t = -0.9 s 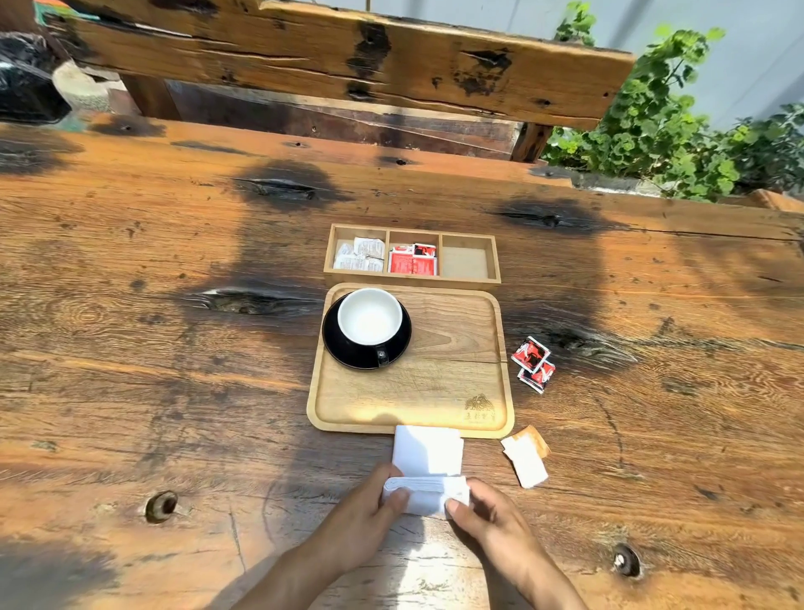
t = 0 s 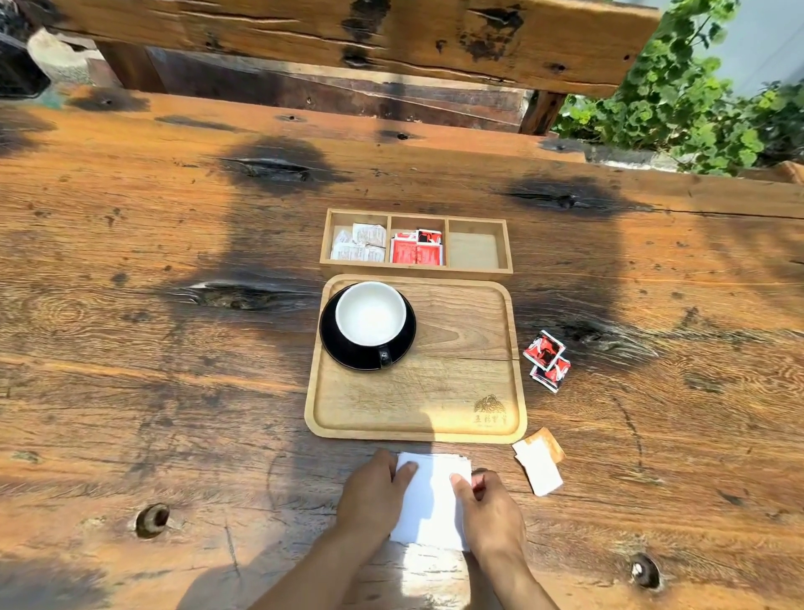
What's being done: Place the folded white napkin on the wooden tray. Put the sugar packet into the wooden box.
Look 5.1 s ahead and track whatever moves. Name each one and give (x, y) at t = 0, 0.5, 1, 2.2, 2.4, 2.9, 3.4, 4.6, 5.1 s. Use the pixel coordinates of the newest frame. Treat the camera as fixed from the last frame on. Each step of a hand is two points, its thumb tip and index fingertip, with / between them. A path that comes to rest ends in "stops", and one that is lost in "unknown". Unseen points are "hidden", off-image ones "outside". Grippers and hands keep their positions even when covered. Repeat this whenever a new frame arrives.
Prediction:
folded white napkin: (431, 499) (437, 495) (440, 512) (463, 319) (461, 309) (457, 319) stops
bunch of red and black packets: (546, 361) (546, 361) (546, 361) (546, 361) (546, 361) (546, 361) (546, 361) (546, 361) (545, 378)
left hand: (409, 456)/(394, 479) (419, 456)/(410, 473) (419, 463)/(432, 473) (307, 480)/(290, 448) (313, 480)/(290, 442) (316, 484)/(295, 463) (317, 481)/(292, 461) (539, 470)/(550, 428) (537, 481)/(560, 439)
right hand: (460, 468)/(469, 490) (454, 468)/(467, 496) (460, 481)/(456, 480) (484, 338)/(480, 331) (478, 328)/(476, 320) (473, 336)/(483, 339) (515, 353)/(508, 353) (557, 374)/(523, 331) (557, 386)/(533, 354)

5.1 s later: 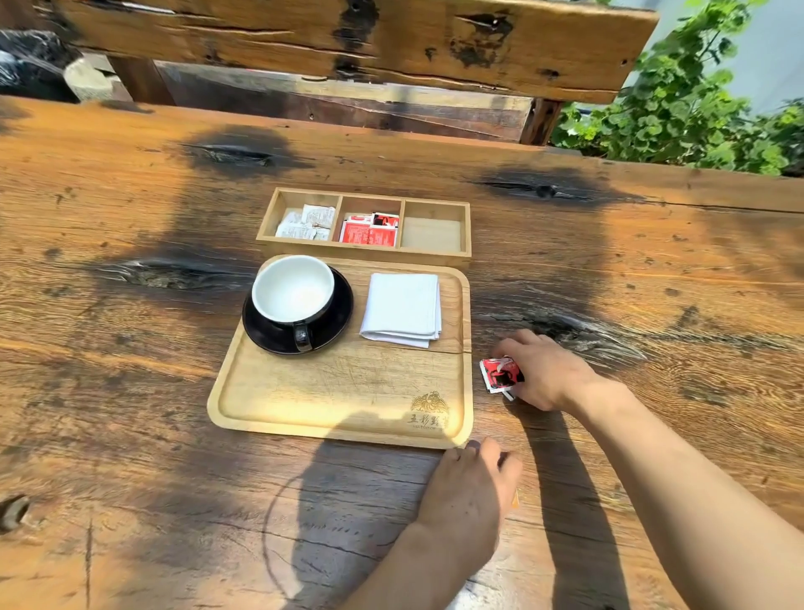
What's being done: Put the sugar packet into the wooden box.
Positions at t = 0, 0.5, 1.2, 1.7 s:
bunch of red and black packets: (501, 376) (514, 385) (497, 352) (411, 243)
bunch of white and orange sugar packets: (494, 492) (491, 493) (384, 402) (296, 248)
left hand: (473, 497)/(508, 446) (467, 496)/(477, 466) (350, 385)/(366, 353) (267, 219)/(264, 213)
right hand: (515, 385)/(491, 349) (511, 407)/(526, 368) (500, 348)/(499, 345) (409, 241)/(419, 233)

